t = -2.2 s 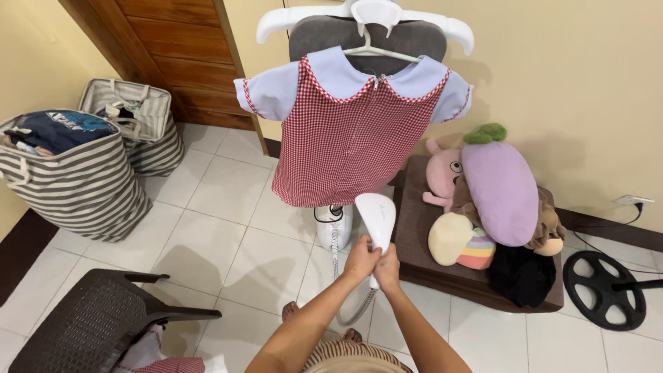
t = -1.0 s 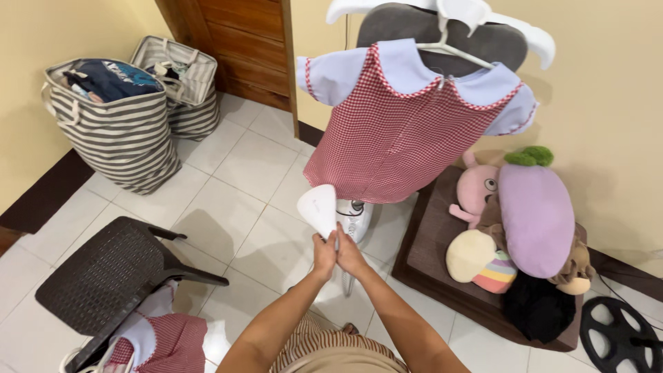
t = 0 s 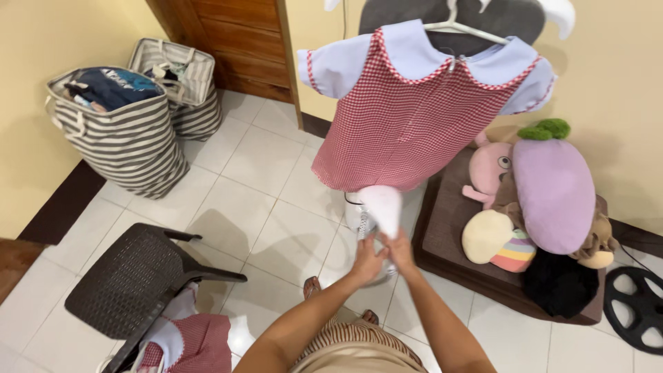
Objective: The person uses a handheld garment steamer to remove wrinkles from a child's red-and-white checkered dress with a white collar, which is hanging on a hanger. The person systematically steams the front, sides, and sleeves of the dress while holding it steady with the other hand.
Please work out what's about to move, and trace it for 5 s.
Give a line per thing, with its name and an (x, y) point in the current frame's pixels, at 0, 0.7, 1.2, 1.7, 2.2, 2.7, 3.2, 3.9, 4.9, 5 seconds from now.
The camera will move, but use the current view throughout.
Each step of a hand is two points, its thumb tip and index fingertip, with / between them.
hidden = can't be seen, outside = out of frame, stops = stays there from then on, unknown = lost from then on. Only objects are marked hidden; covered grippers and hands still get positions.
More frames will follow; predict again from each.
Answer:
white garment steamer head with hose: (383, 210) (399, 202) (345, 197) (330, 189) (319, 194) (379, 201) (473, 152) (443, 178) (422, 186) (395, 195)
left hand: (385, 247)/(373, 234) (375, 239)/(367, 233) (356, 230)/(342, 226) (326, 223)/(321, 215) (325, 227)/(321, 220) (371, 235)/(365, 226) (448, 210)/(434, 186) (440, 227)/(428, 213) (417, 235)/(404, 218) (399, 237)/(387, 226)
right hand: (384, 228)/(386, 220) (392, 231)/(401, 231) (347, 231)/(351, 223) (319, 228)/(322, 218) (321, 234)/(322, 219) (367, 238)/(367, 228) (435, 209)/(444, 189) (432, 229)/(434, 215) (408, 234)/(415, 217) (390, 239)/(392, 226)

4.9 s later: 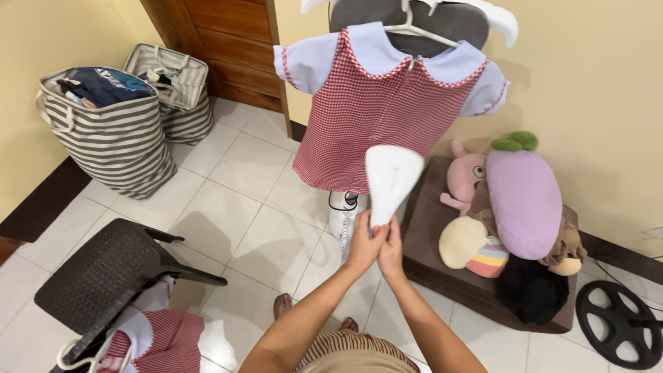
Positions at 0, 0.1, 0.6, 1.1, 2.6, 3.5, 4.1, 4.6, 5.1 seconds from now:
white garment steamer head with hose: (391, 181) (367, 191) (301, 187) (287, 195) (417, 173) (460, 145) (408, 169) (345, 191) (333, 136)
left hand: (384, 227)/(373, 212) (368, 231)/(359, 220) (302, 224)/(295, 217) (283, 220)/(282, 221) (365, 242)/(366, 249) (452, 197)/(442, 169) (408, 210)/(400, 191) (348, 220)/(346, 209) (322, 178)/(317, 163)
right hand: (378, 228)/(385, 212) (362, 233)/(365, 221) (298, 228)/(307, 213) (280, 223)/(285, 218) (408, 209)/(428, 199) (444, 189)/(448, 183) (396, 211)/(411, 199) (340, 224)/(351, 214) (312, 187)/(335, 172)

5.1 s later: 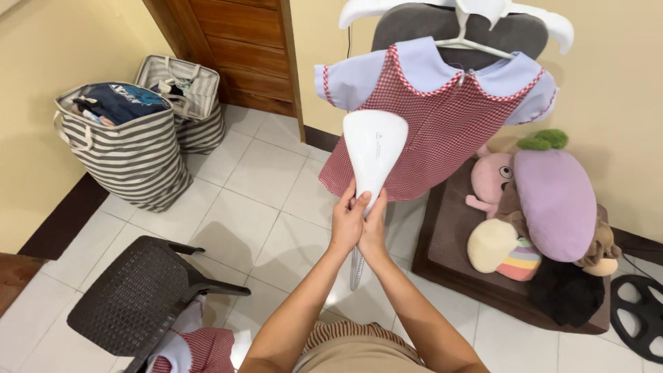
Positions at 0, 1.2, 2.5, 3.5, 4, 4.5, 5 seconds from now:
white garment steamer head with hose: (373, 151) (334, 206) (513, 139) (454, 184) (433, 145) (354, 212) (354, 153)
left hand: (365, 196)/(357, 179) (335, 224)/(336, 216) (505, 196)/(493, 160) (462, 227)/(454, 204) (437, 206)/(422, 175) (364, 238)/(358, 221) (337, 193)/(340, 174)
right hand: (354, 206)/(376, 188) (329, 235)/(340, 220) (501, 184)/(500, 176) (464, 216)/(454, 213) (428, 198)/(439, 190) (362, 237)/(365, 233) (328, 195)/(354, 178)

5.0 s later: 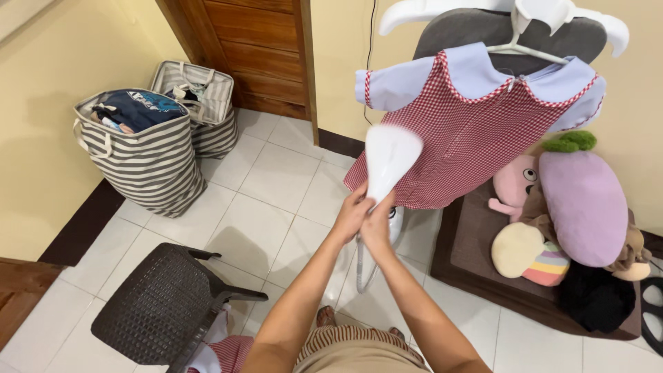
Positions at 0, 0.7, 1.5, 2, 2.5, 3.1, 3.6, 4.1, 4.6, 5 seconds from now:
white garment steamer head with hose: (388, 160) (385, 206) (388, 221) (392, 221) (461, 226) (461, 219) (408, 229) (423, 229) (550, 167) (498, 198)
left hand: (371, 202)/(373, 181) (353, 224)/(350, 222) (364, 222)/(363, 228) (360, 242)/(359, 246) (377, 256)/(365, 258) (413, 256)/(396, 260) (427, 257)/(404, 258) (436, 261)/(413, 264) (528, 255)/(490, 212) (506, 246)/(490, 226)
right hand: (361, 203)/(388, 186) (371, 227)/(388, 214) (396, 256)/(407, 236) (402, 260)/(409, 232) (453, 264)/(470, 237) (458, 261)/(474, 231) (430, 268)/(434, 242) (445, 265)/(447, 238) (532, 212)/(555, 191) (495, 231)/(497, 220)

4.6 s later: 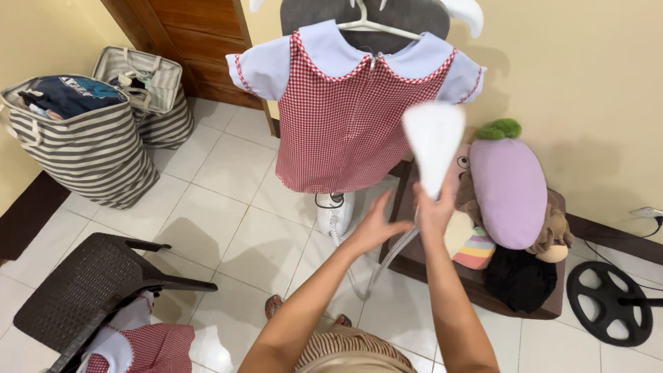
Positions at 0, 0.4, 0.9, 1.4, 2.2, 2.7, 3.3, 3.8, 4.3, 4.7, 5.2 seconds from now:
white garment steamer head with hose: (433, 144) (401, 178) (433, 130) (364, 209) (306, 195) (274, 109) (264, 136) (284, 188) (308, 193) (319, 164) (335, 196)
left hand: (410, 229)/(387, 191) (406, 224)/(397, 206) (432, 206)/(417, 174) (372, 239)/(371, 225) (306, 226)/(302, 207) (261, 174)/(259, 147) (246, 189)/(250, 169) (280, 221)/(285, 215) (298, 228)/(297, 223) (303, 214)/(300, 200) (333, 234)/(330, 226)
right hand: (417, 188)/(440, 168) (396, 210)/(400, 200) (416, 185)/(427, 170) (361, 230)/(372, 216) (303, 221)/(319, 200) (245, 168)/(287, 141) (231, 181)/(271, 160) (273, 217)/(297, 198) (293, 222)/(313, 204) (299, 203)/(327, 186) (323, 225)/(350, 205)

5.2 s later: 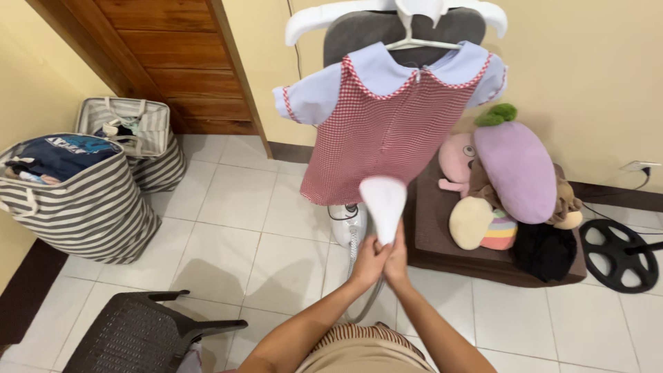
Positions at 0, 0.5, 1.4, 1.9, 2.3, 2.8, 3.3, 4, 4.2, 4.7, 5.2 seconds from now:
white garment steamer head with hose: (383, 206) (419, 189) (428, 200) (451, 136) (362, 210) (327, 169) (378, 199) (414, 223) (420, 213) (421, 217) (433, 205)
left hand: (391, 243)/(383, 236) (422, 233)/(412, 222) (441, 232)/(431, 228) (450, 203)/(435, 185) (379, 247)/(370, 237) (348, 222)/(338, 209) (387, 236)/(384, 229) (419, 252)/(414, 250) (421, 251)/(416, 243) (423, 261)/(413, 259) (413, 257)/(408, 261)
right hand: (379, 237)/(400, 212) (417, 226)/(434, 204) (437, 227)/(442, 208) (442, 193)/(466, 163) (376, 241)/(383, 212) (345, 215)/(354, 181) (385, 231)/(397, 204) (416, 247)/(429, 228) (423, 246)/(436, 226) (425, 244)/(436, 219) (440, 234)/(447, 206)

